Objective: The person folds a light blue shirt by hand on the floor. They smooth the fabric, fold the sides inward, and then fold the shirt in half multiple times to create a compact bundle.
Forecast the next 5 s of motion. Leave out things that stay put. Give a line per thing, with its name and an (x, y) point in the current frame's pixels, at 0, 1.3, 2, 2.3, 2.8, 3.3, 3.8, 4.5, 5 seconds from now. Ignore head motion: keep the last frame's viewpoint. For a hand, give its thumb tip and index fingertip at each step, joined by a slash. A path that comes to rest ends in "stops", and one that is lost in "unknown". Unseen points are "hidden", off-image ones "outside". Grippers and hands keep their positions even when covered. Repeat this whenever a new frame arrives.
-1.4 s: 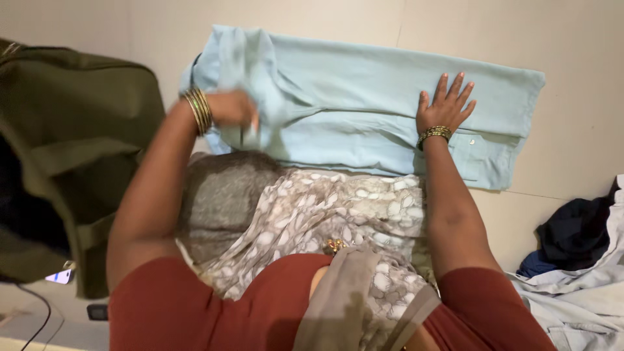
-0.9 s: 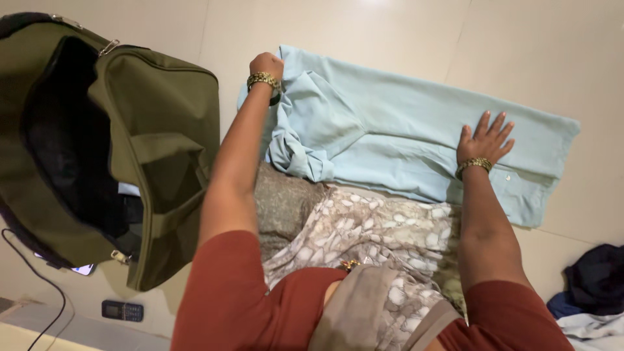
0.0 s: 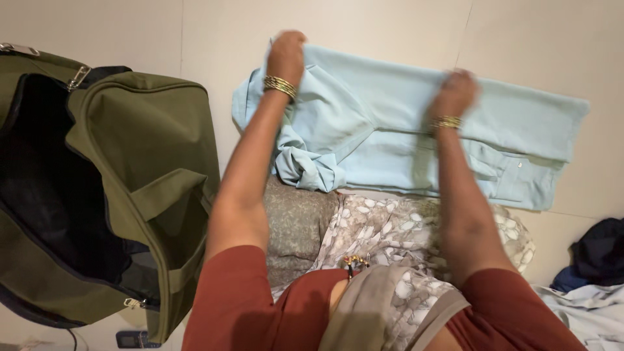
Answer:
light blue shirt: (405, 129) (435, 132) (420, 132) (424, 134) (410, 126) (398, 131) (378, 142) (360, 155) (363, 160)
left hand: (298, 43)/(301, 40) (332, 77)/(321, 47) (424, 113)/(420, 82) (423, 113)/(420, 82) (405, 134)/(403, 105) (327, 134)/(328, 117) (261, 144)/(265, 134) (285, 158)/(287, 153) (264, 138)/(259, 129)
right hand: (441, 84)/(446, 76) (407, 102)/(432, 79) (470, 105)/(491, 81) (530, 108)/(561, 89) (525, 104)/(558, 85) (520, 157)/(544, 150) (404, 169)/(410, 152) (314, 191)/(331, 163) (322, 166)/(319, 166)

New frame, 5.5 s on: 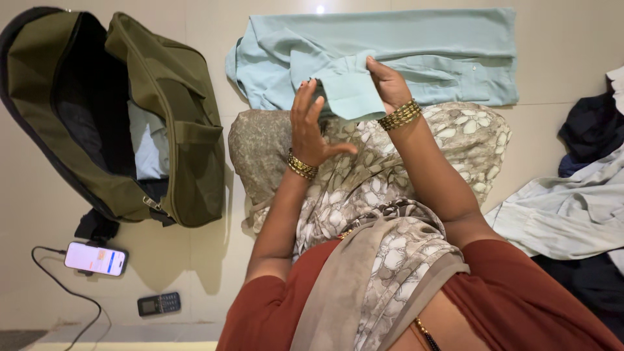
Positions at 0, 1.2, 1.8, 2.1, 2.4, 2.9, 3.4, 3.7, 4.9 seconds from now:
light blue shirt: (375, 60) (371, 67) (364, 72) (360, 72) (362, 70) (373, 59) (390, 42) (385, 46) (388, 54)
left hand: (355, 145)/(319, 96) (360, 150)/(368, 146) (377, 156)/(377, 153) (407, 176)/(404, 172) (416, 193)/(415, 184) (295, 90)/(304, 54) (293, 38)/(290, 33) (305, 8)/(302, 7) (351, 39)/(343, 18)
right hand: (369, 57)/(353, 61) (387, 108)/(388, 106) (422, 141)/(421, 127) (470, 148)/(442, 166) (420, 153)/(416, 144) (479, 101)/(494, 99) outside (531, 11)/(532, 3) (516, 24)/(534, 2)

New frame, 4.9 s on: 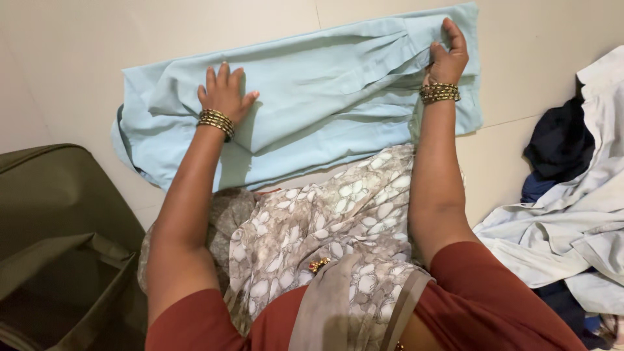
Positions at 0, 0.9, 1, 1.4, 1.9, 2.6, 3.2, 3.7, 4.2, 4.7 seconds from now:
light blue shirt: (302, 99) (318, 96) (319, 94) (315, 93) (315, 98) (310, 97) (301, 106) (310, 109) (296, 105) (287, 106)
left hand: (253, 95)/(239, 71) (210, 80)/(189, 56) (209, 83)/(190, 58) (193, 78)/(171, 55) (224, 82)/(200, 55) (294, 78)/(276, 48) (326, 102)/(311, 75) (293, 120)/(275, 98) (281, 125)/(267, 101) (208, 121)/(174, 110)
right hand: (432, 48)/(446, 25) (185, 81)/(184, 59) (192, 83)/(192, 55) (264, 58)/(274, 29) (246, 78)/(249, 45) (323, 51)/(342, 18) (315, 102)/(316, 76) (374, 89)/(394, 72) (304, 114)/(308, 87) (303, 108)/(308, 89)

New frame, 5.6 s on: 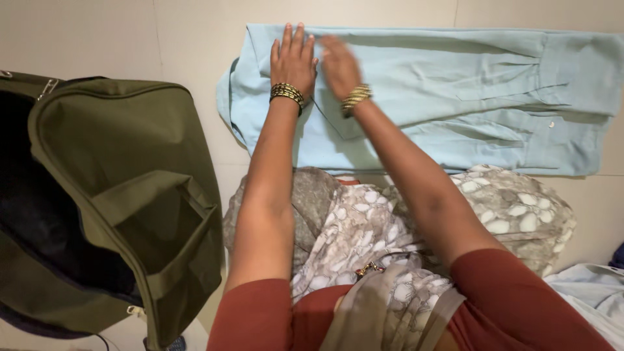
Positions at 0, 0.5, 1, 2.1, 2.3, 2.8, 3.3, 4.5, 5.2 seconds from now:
light blue shirt: (414, 100) (426, 98) (423, 102) (428, 118) (424, 112) (435, 106) (439, 106) (448, 103) (435, 100)
left hand: (313, 59)/(307, 37) (311, 50)/(302, 21) (348, 56)/(338, 26) (381, 81)/(376, 45) (432, 116)/(433, 80) (427, 115)/(430, 109) (433, 109)/(426, 104) (401, 99)/(395, 71) (433, 118)/(436, 85)
right hand: (323, 54)/(320, 43) (323, 59)/(333, 26) (352, 60)/(366, 29) (512, 75)/(547, 50) (508, 94)/(535, 74) (580, 68)/(591, 75) (597, 77)/(602, 69) outside (595, 93)/outside

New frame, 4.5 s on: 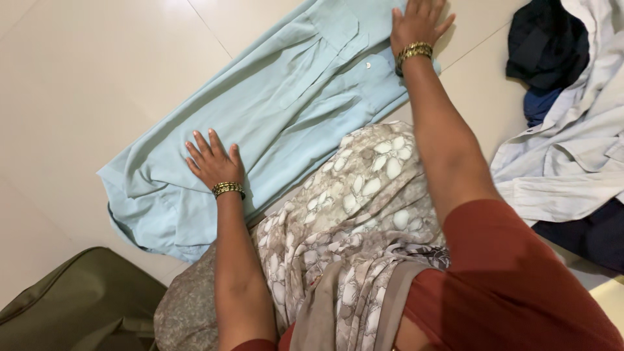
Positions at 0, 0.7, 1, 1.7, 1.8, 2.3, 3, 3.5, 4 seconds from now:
light blue shirt: (268, 122) (258, 126) (246, 136) (210, 164) (212, 165) (206, 173) (201, 181) (206, 169) (204, 159)
left hand: (233, 145)/(209, 130) (268, 140)/(247, 117) (245, 140)/(237, 127) (188, 165)/(212, 148) (193, 164)/(217, 148) (215, 155)/(217, 151) (250, 182)/(232, 173) (293, 94)/(286, 87) (263, 68)/(250, 67)
right hand: (390, 10)/outside (366, 29)/(396, 10) (350, 38)/(376, 21) (246, 117)/(242, 116) (244, 124)/(241, 123) (253, 158)/(245, 141) (317, 122)/(321, 114) (307, 142)/(314, 127) (300, 141)/(306, 129)

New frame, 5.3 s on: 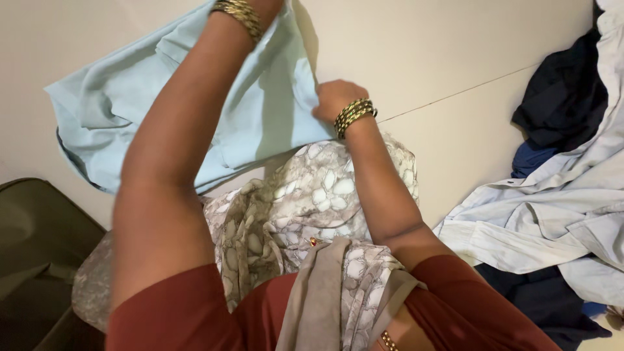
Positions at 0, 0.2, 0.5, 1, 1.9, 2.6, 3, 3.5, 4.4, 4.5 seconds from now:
light blue shirt: (190, 98) (192, 106) (174, 120) (198, 116) (192, 114) (180, 120) (182, 119) (194, 117) stops
right hand: (316, 110)/(320, 100) (314, 88)/(324, 65) (281, 103)/(285, 102) (235, 75)/(221, 62) (230, 78)/(203, 64) (229, 96)/(217, 101) (232, 85)/(200, 71) (306, 33)/(320, 27) (292, 16)/outside (293, 18)/outside

